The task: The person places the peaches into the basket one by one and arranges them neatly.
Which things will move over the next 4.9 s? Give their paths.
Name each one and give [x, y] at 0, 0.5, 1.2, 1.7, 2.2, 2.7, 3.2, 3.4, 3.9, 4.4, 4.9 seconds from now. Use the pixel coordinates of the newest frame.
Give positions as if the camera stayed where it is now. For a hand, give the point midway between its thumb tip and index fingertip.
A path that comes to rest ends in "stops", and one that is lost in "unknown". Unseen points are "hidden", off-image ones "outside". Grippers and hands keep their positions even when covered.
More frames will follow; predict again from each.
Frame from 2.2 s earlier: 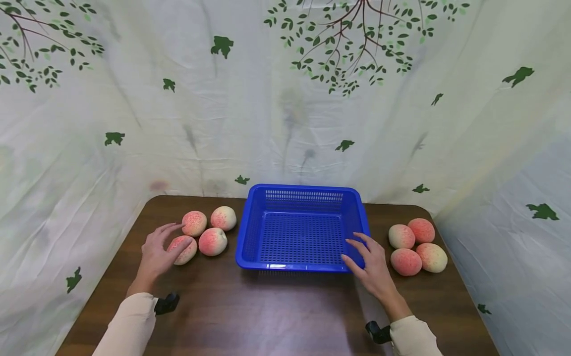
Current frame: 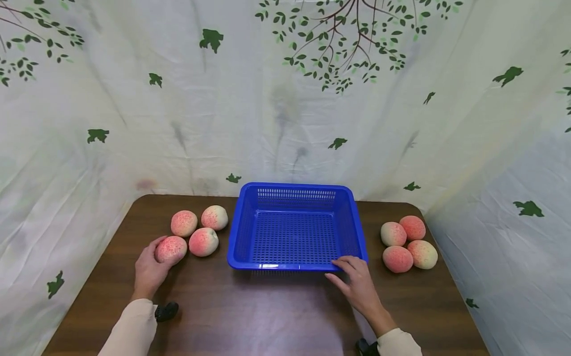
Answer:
pink speckled peach: [171, 250] [169, 252] [174, 232] [209, 212] [253, 199] [269, 202] [269, 208] stops
left hand: [163, 245] [160, 246] [165, 228] [202, 209] [246, 195] [263, 198] [264, 205] [264, 207] [263, 208] stops

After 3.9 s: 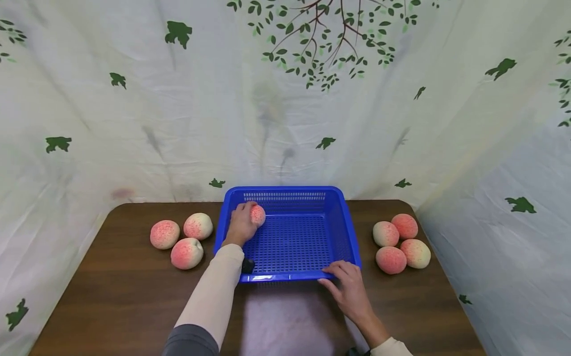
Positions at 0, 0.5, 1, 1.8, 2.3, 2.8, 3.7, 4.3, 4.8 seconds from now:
left hand: [249, 213] [248, 212] [245, 212] [239, 196] [200, 201] [174, 225] [178, 252] stops

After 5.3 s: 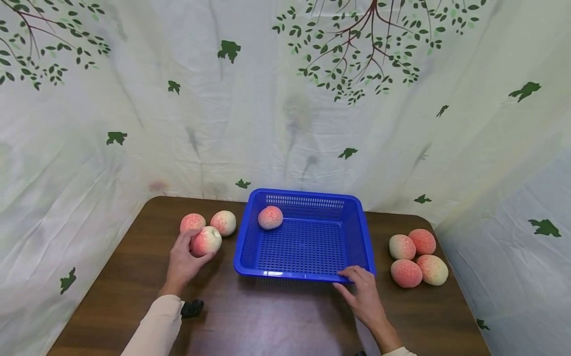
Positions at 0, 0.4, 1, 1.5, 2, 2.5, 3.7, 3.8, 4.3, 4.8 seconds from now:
pink and cream peach with stem: [206, 241] [210, 232] [229, 213] [263, 206] [285, 207] [298, 208] [298, 218] stops
left hand: [200, 241] [203, 232] [221, 213] [256, 206] [280, 208] [292, 209] stops

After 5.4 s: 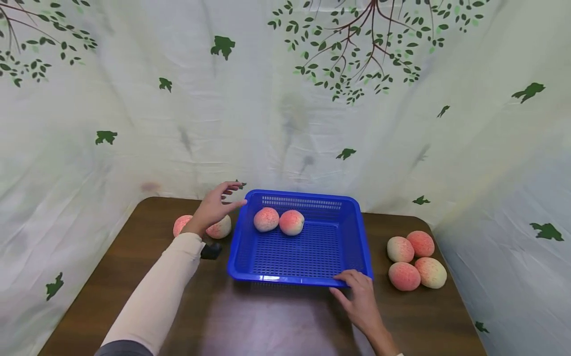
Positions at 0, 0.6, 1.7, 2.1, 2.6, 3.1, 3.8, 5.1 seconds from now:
pink and yellow peach: [183, 226] [183, 226] [188, 227] [186, 228] [183, 230] [179, 218] [206, 202] [300, 197]
left hand: [235, 193] [176, 210] [183, 224] [179, 225] [176, 226] [169, 213] [196, 198] [292, 195]

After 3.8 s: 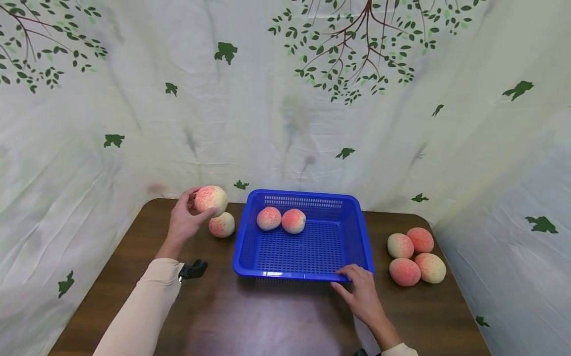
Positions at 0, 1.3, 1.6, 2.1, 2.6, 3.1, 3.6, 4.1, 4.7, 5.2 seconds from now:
pink and yellow peach: [211, 201] [301, 195] [311, 201] [320, 212] [326, 219] [324, 222] [322, 222] [318, 224] stops
left hand: [201, 198] [293, 193] [303, 200] [314, 210] [318, 217] [318, 221] [315, 221] [312, 213] [279, 199] [232, 197]

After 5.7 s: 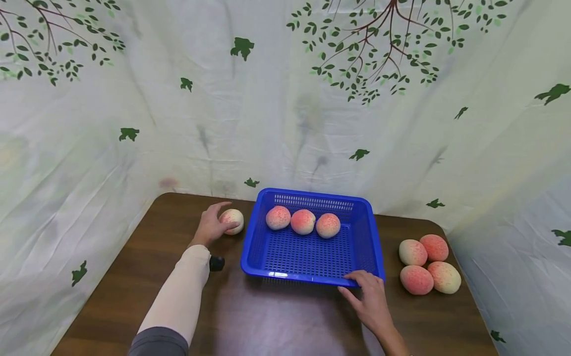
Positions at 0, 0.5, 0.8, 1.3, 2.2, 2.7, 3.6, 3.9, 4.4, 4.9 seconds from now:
pale cream peach: [232, 222] [233, 221] [233, 221] [233, 222] [226, 213] [247, 209] [278, 229] [281, 235] [285, 226] [283, 228]
left hand: [226, 213] [227, 217] [228, 218] [228, 219] [222, 208] [243, 207] [275, 229] [277, 234] [281, 223] [275, 222]

